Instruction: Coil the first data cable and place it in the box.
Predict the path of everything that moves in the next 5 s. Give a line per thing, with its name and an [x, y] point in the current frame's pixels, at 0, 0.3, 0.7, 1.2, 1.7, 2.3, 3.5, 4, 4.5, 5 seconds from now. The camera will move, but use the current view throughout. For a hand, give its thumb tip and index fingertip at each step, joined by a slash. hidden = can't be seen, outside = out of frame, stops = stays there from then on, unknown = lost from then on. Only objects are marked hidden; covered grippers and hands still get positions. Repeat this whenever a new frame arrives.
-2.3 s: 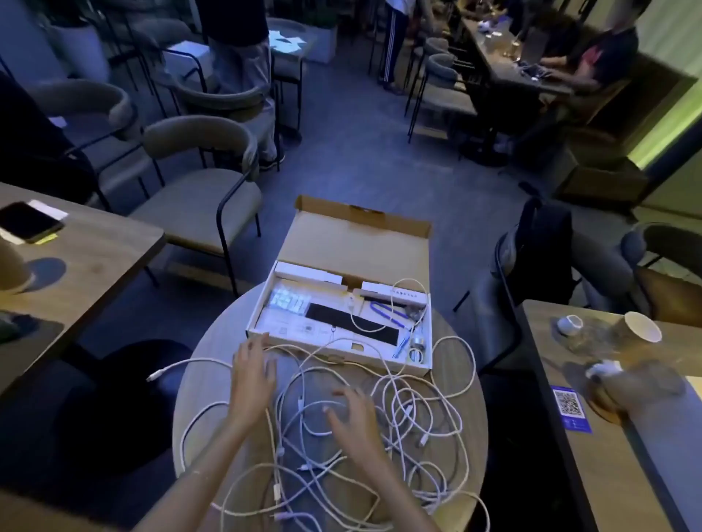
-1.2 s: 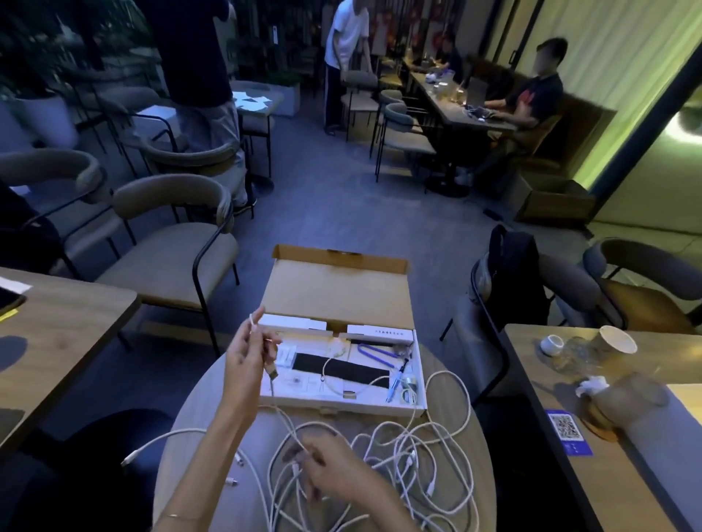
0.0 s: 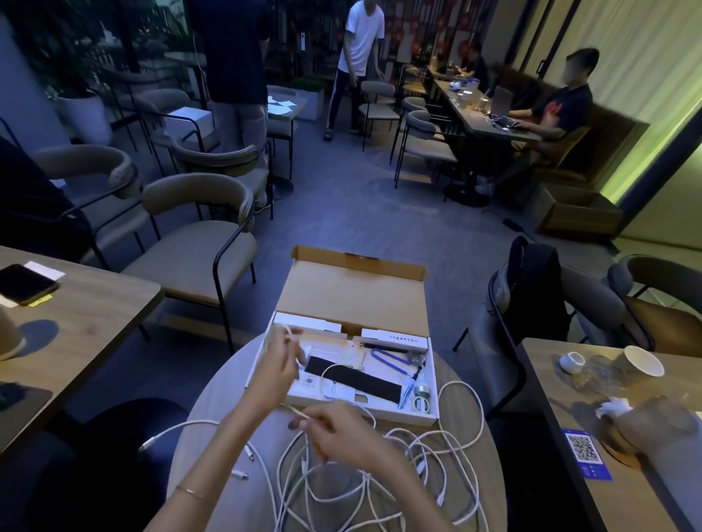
white data cable: [294, 410] [317, 394] [318, 354] [321, 399] [314, 379] [304, 344] [321, 383] [317, 372] [312, 382] [311, 374]
left hand: [292, 335]/[298, 341] [328, 372]/[319, 401] [295, 304]/[300, 318] [329, 352]/[320, 370] [320, 360]/[307, 372] [299, 315]/[283, 334] [329, 362]/[321, 383] [313, 340]/[298, 364] [316, 338]/[302, 364] [301, 329]/[302, 359]
right hand: [303, 417]/[291, 425] [322, 386]/[322, 385] [322, 357]/[309, 374] [315, 398]/[321, 404] [305, 366]/[328, 356] [314, 351]/[316, 357] [336, 387]/[331, 389] [323, 348]/[316, 349] [332, 345]/[323, 340] [321, 367]/[316, 365]

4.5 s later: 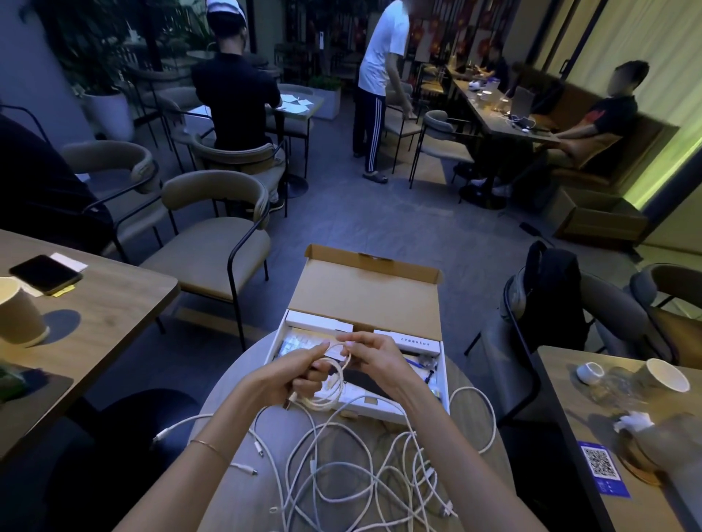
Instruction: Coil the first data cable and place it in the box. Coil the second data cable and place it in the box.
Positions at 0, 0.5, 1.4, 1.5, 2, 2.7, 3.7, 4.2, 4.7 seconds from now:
white data cable: [324, 383] [323, 374] [308, 344] [307, 342] [299, 338] stops
white data cable: hidden hidden hidden hidden hidden [242, 467] [291, 429] [317, 431] [283, 474]
left hand: [329, 338]/[315, 365] [314, 329]/[314, 359] [290, 344]/[302, 337] [290, 342]/[299, 334] [291, 349]/[298, 327] [204, 449]/[217, 441] [260, 353]/[266, 360] [279, 379]/[286, 396] [261, 427]/[249, 441]
right hand: [344, 346]/[335, 341] [333, 367]/[328, 365] [315, 350]/[317, 345] [315, 347]/[319, 342] [324, 341]/[316, 337] [247, 444]/[244, 444] [296, 349]/[298, 353] [329, 398]/[331, 403] [307, 461]/[300, 464]

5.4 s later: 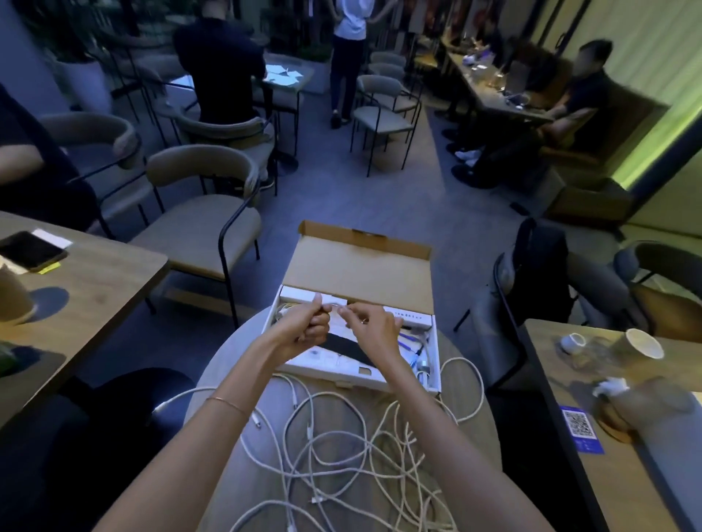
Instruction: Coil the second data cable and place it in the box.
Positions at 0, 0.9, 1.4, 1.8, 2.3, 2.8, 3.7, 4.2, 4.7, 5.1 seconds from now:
white data cable: [338, 318] [354, 338] [339, 293] [339, 314] [353, 343] [345, 274] [351, 343] [343, 300] [347, 338] [342, 344]
left hand: [321, 293]/[328, 310] [354, 327]/[358, 345] [323, 265]/[329, 269] [339, 293]/[344, 298] [359, 320]/[356, 339] [333, 241]/[336, 255] [359, 313]/[345, 335] [333, 259]/[351, 268] [346, 333]/[337, 343] [347, 316]/[337, 341]
right hand: [343, 305]/[341, 309] [344, 324]/[366, 323] [358, 310]/[348, 339] [346, 337]/[338, 349] [339, 326]/[358, 312] [360, 284]/[352, 320] [345, 318]/[362, 313] [346, 331]/[339, 328] [348, 347]/[348, 349] [361, 318]/[354, 319]

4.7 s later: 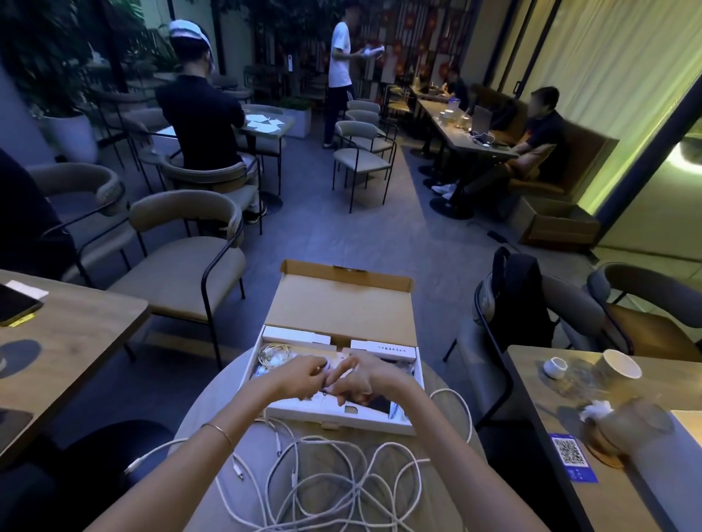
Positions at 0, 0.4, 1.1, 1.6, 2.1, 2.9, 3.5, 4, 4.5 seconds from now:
white data cable: [328, 377] [323, 384] [320, 365] [324, 366] [320, 366] [321, 356] [314, 358] stops
left hand: [328, 372]/[318, 383] [328, 354]/[317, 381] [327, 332]/[306, 354] [331, 331]/[314, 353] [315, 327]/[312, 352] [303, 362]/[307, 352] [288, 359]/[300, 353] [299, 358]/[302, 349] [283, 397]/[289, 400]
right hand: [328, 387]/[329, 389] [341, 356]/[333, 357] [333, 353]/[322, 357] [334, 357]/[332, 350] [338, 351]/[322, 366] [328, 365]/[330, 362] [329, 362]/[330, 361] [336, 357]/[337, 358] [277, 448]/[283, 448]

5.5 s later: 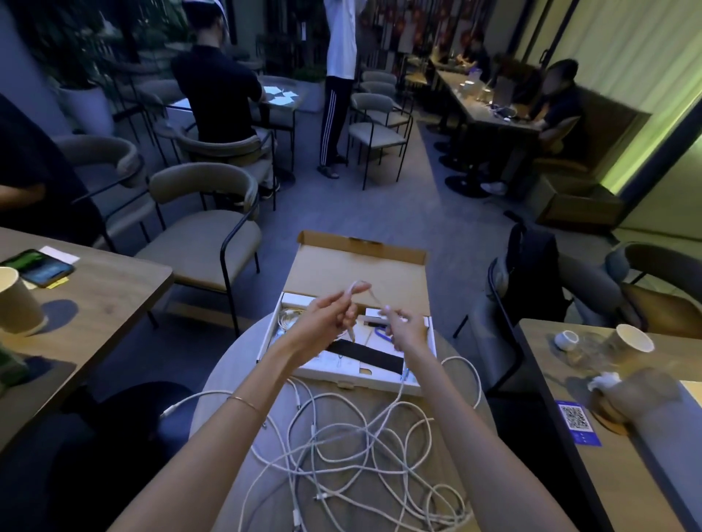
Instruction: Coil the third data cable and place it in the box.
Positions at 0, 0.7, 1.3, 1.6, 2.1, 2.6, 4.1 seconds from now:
white data cable: [375, 313] [354, 343] [345, 313] [335, 320] [339, 343] [341, 343] [338, 304]
left hand: [352, 294]/[370, 289] [351, 341]/[351, 361] [341, 288]/[339, 300] [324, 271]/[331, 275] [339, 336]/[345, 347] [351, 322]/[333, 331] [339, 273]/[334, 289]
right hand: [386, 306]/[379, 314] [345, 348]/[353, 340] [359, 307]/[348, 326] [334, 357]/[329, 359] [339, 353]/[339, 357] [340, 314]/[359, 324] [364, 306]/[353, 318]

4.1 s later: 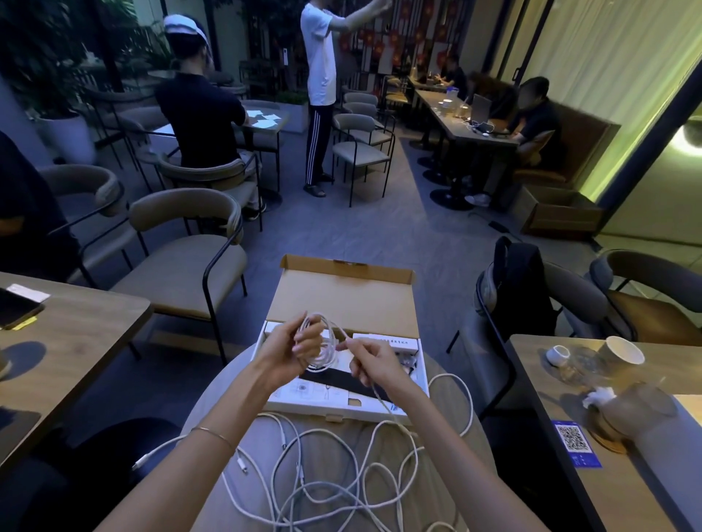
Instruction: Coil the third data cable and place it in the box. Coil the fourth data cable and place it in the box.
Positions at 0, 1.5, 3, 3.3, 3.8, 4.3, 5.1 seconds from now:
white data cable: [318, 340] [326, 372] [354, 360] stops
white data cable: hidden hidden hidden hidden [328, 487] [284, 499] [331, 446]
left hand: [317, 307]/[313, 323] [328, 339]/[317, 357] [343, 349]/[344, 347] [348, 350]/[343, 343] [302, 375]/[306, 376] [246, 461]/[250, 459] [329, 391]/[334, 414]
right hand: [347, 337]/[336, 351] [335, 359]/[331, 357] [367, 365]/[367, 360] [372, 359]/[368, 353] [317, 372]/[311, 370] [314, 458]/[305, 462] [331, 404]/[336, 400]

